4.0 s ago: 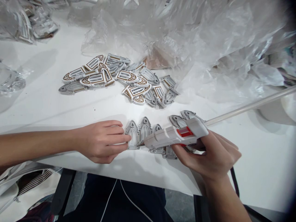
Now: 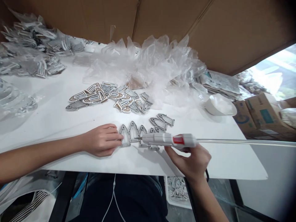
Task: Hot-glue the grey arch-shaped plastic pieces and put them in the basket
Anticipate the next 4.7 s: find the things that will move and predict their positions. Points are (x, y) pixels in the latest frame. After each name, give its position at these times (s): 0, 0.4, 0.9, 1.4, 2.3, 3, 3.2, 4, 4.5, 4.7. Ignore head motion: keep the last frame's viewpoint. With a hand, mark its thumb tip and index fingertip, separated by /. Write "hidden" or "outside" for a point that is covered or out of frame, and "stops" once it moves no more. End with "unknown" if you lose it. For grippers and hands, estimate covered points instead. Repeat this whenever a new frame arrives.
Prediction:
white hot glue gun with red trigger: (173, 141) (160, 143) (161, 142) (230, 137) (206, 137) (203, 137) stops
left hand: (115, 146)/(121, 144) (115, 146)/(121, 144) (115, 145)/(120, 144) (115, 145)/(119, 144) (121, 147)/(126, 134) (121, 145)/(122, 137) (122, 147)/(127, 135) (120, 152)/(132, 138) (126, 150)/(135, 135) (126, 151)/(134, 135)
right hand: (167, 141)/(178, 142) (159, 143)/(170, 146) (156, 141)/(165, 141) (199, 132)/(227, 136) (185, 134)/(201, 139) (184, 136)/(200, 139) stops

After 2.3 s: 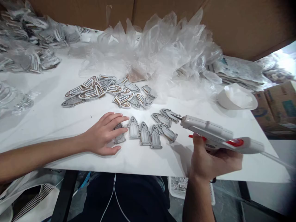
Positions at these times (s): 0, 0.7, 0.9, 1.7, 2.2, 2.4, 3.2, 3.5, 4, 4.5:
white hot glue gun with red trigger: (218, 136) (215, 136) (214, 135) (212, 135) (213, 137) (213, 137) (212, 137) stops
left hand: (120, 146)/(126, 131) (119, 143)/(120, 135) (121, 146)/(126, 133) (117, 151)/(131, 137) (125, 149)/(135, 133) (125, 150)/(134, 133) (125, 151)/(134, 135) (124, 148)/(131, 137) stops
right hand: (192, 132)/(211, 137) (192, 134)/(210, 137) (192, 134)/(210, 138) (190, 133)/(208, 136) (189, 134)/(207, 137) (190, 135)/(208, 137) (189, 134)/(206, 136) (188, 135)/(205, 137) stops

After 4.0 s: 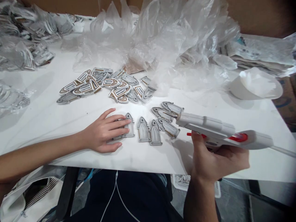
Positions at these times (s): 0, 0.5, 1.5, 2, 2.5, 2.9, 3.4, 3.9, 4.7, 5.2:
white hot glue gun with red trigger: (218, 131) (218, 131) (213, 129) stops
left hand: (120, 142)/(128, 132) (120, 143)/(128, 132) (120, 139)/(130, 127) (120, 136)/(121, 132) (121, 134)/(122, 132) (121, 134)/(124, 132) (125, 131)/(127, 133) (122, 126)/(123, 130) (115, 125)/(117, 126) (110, 146)/(102, 144)
right hand: (191, 130)/(211, 133) (191, 130)/(209, 133) (190, 129)/(206, 136) (190, 129)/(206, 136) (189, 129)/(205, 135) (190, 129)/(206, 135) (190, 129)/(206, 135) (191, 129)/(208, 134) (191, 129)/(206, 131) (190, 129)/(205, 131)

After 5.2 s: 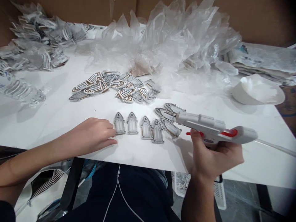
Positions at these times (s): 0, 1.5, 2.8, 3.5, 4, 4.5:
grey arch-shaped plastic piece: (119, 124) (112, 121) (112, 123) (113, 121) (116, 122) (117, 122)
left hand: (116, 140)/(108, 139) (108, 119)/(109, 121) (94, 116)/(94, 104) (109, 129)/(112, 128) (110, 128)/(111, 130) (107, 128)/(108, 130)

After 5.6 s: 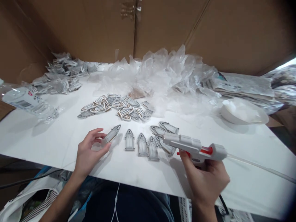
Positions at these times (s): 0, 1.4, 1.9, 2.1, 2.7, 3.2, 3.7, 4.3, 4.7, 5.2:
white hot glue gun with red trigger: (195, 149) (197, 147) (216, 149) (217, 149) (224, 146) (221, 145) (220, 145) (218, 145) (214, 147) (205, 149)
grey arch-shaped plastic piece: (111, 134) (116, 137) (117, 139) (119, 140) (120, 140) (120, 145) stops
left hand: (109, 142)/(102, 129) (117, 144)/(109, 134) (121, 147)/(114, 133) (123, 150)/(117, 131) (121, 150)/(126, 122) (150, 128)/(155, 124) (155, 131)/(160, 131) (154, 130)/(159, 127) (155, 127)/(162, 117) (156, 131)/(166, 117)
right hand: (182, 150)/(193, 152) (186, 150)/(194, 150) (202, 150)/(209, 147) (203, 151)/(209, 147) (210, 151)/(215, 147) (207, 151)/(214, 151) (208, 151)/(213, 151) (207, 152)/(212, 151) (200, 152)/(208, 149) (191, 153)/(200, 150)

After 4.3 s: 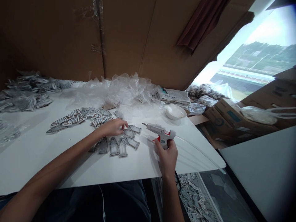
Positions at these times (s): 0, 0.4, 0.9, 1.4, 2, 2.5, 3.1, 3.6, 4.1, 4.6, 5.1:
white hot glue gun with red trigger: (161, 133) (158, 134) (154, 137) (151, 137) (150, 138) (155, 137) (152, 138) (152, 138) (155, 136) (162, 134) (164, 132)
grey arch-shaped plastic piece: (129, 133) (127, 130) (126, 132) (126, 134) (126, 135) (126, 135) (126, 134) (126, 135) (125, 134) (122, 131) (119, 130)
left hand: (123, 131)/(127, 128) (122, 128)/(126, 120) (120, 129)/(125, 117) (120, 131)/(125, 118) (121, 132)/(127, 120) (120, 132)/(126, 119) (120, 132)/(126, 119) (120, 132)/(126, 119) (120, 131)/(125, 119) (117, 127)/(119, 116) (115, 126)/(117, 119)
right hand: (155, 139)/(161, 138) (151, 139)/(158, 137) (146, 141)/(153, 139) (144, 142)/(150, 140) (143, 142)/(149, 140) (146, 140)/(152, 140) (145, 142)/(151, 140) (145, 141)/(151, 139) (146, 140)/(154, 139) (155, 139)/(162, 138) (161, 140)/(165, 139)

